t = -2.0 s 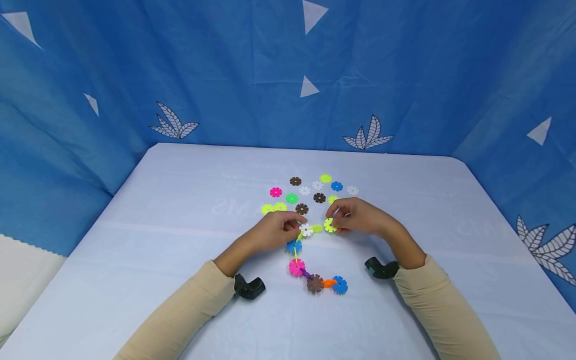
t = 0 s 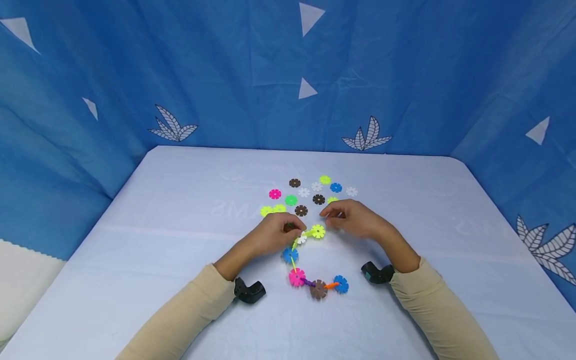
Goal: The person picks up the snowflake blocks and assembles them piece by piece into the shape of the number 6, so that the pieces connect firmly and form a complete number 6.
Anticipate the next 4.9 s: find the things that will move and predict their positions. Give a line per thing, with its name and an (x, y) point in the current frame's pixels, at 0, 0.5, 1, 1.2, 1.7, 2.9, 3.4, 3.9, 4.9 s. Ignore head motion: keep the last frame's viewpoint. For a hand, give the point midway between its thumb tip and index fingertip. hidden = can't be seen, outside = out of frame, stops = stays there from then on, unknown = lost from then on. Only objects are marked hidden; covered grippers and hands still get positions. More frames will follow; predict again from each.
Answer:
lime snowflake block: (318, 232) (317, 231) (317, 232) (317, 231) (313, 227) (312, 228) (311, 229) (308, 230) (303, 232)
lime snowflake block: (332, 201) (332, 201) (338, 214) (341, 220) (325, 228) (322, 226) (319, 227) (314, 226) (312, 230)
right hand: (324, 222) (337, 208) (340, 218) (342, 223) (330, 231) (326, 232) (324, 234) (317, 234) (350, 198)

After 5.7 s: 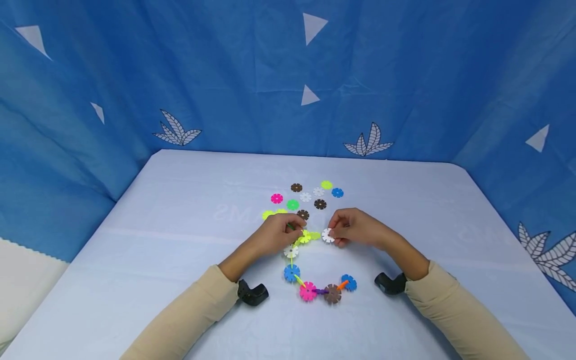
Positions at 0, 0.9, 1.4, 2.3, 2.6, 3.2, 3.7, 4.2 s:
blue snowflake block: (337, 192) (337, 192) (337, 192) (343, 200) (344, 207) (344, 212) (347, 223) (335, 236)
right hand: (330, 235) (326, 238) (326, 232) (344, 205) (345, 210) (345, 216) (347, 227) (338, 242)

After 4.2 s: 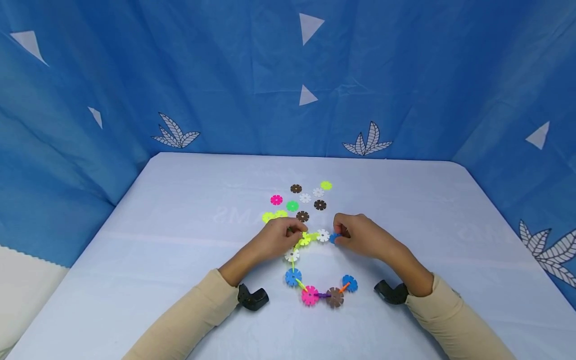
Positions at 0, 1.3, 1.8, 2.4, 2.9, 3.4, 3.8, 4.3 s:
multicolored snowflake block chain: (293, 278) (306, 291) stops
lime snowflake block: (305, 239) (304, 249) stops
brown snowflake block: (320, 205) (320, 205) (320, 205) (320, 205) (324, 209) (341, 228) (340, 240) (338, 243)
left hand: (304, 236) (309, 246) stops
right hand: (338, 242) (329, 244) (328, 245) (333, 222) (324, 212) (341, 228) (342, 240) (340, 243)

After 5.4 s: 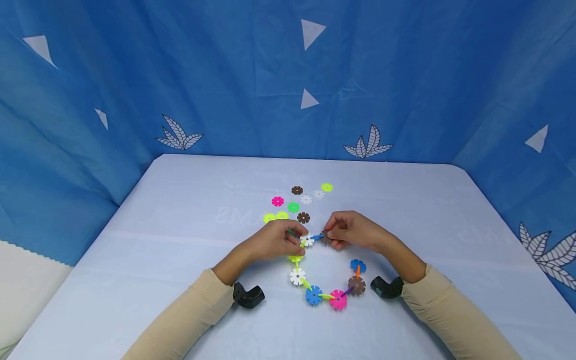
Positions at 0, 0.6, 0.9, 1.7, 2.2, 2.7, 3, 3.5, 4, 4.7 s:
lime snowflake block: (295, 257) (286, 263) stops
white snowflake block: (307, 240) (296, 245) stops
blue snowflake block: (317, 237) (304, 239) stops
brown snowflake block: (326, 237) (310, 236) stops
brown snowflake block: (303, 217) (303, 217) (303, 217) (326, 232) (321, 240) stops
right hand: (327, 237) (311, 234) (308, 222) (327, 233) (324, 241) (322, 242) stops

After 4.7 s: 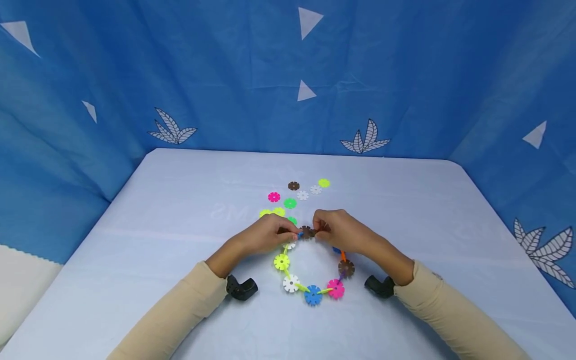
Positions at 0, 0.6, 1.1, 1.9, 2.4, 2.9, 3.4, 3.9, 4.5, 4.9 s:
right hand: (316, 238) (340, 247) (335, 245) (330, 239) (329, 241) (327, 240) (346, 255) (342, 259) (343, 257) (341, 254)

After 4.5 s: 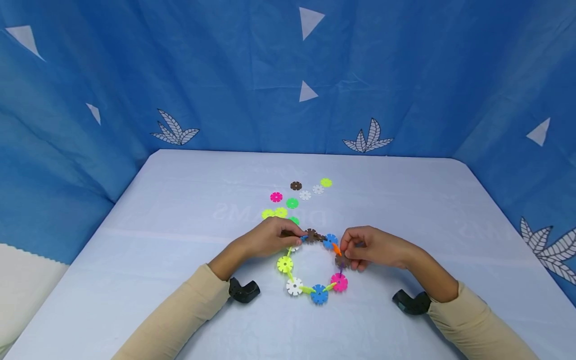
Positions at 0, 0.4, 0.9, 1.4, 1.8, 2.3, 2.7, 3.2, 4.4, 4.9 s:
lime snowflake block: (284, 265) (286, 266) (285, 266) (286, 265) (284, 266) (283, 267) (282, 270) (281, 272) (282, 279) (282, 279)
brown snowflake block: (320, 238) (321, 236) (319, 236) (318, 237) (317, 236) (315, 237) (313, 239) (312, 239) stops
white snowflake block: (318, 189) (318, 189) (318, 189) (323, 199) (324, 218) (314, 229) (309, 230) (306, 232) stops
right hand: (346, 257) (344, 254) (332, 204) (323, 199) (327, 218) (316, 231) (313, 234) (311, 236) (339, 247) (339, 259)

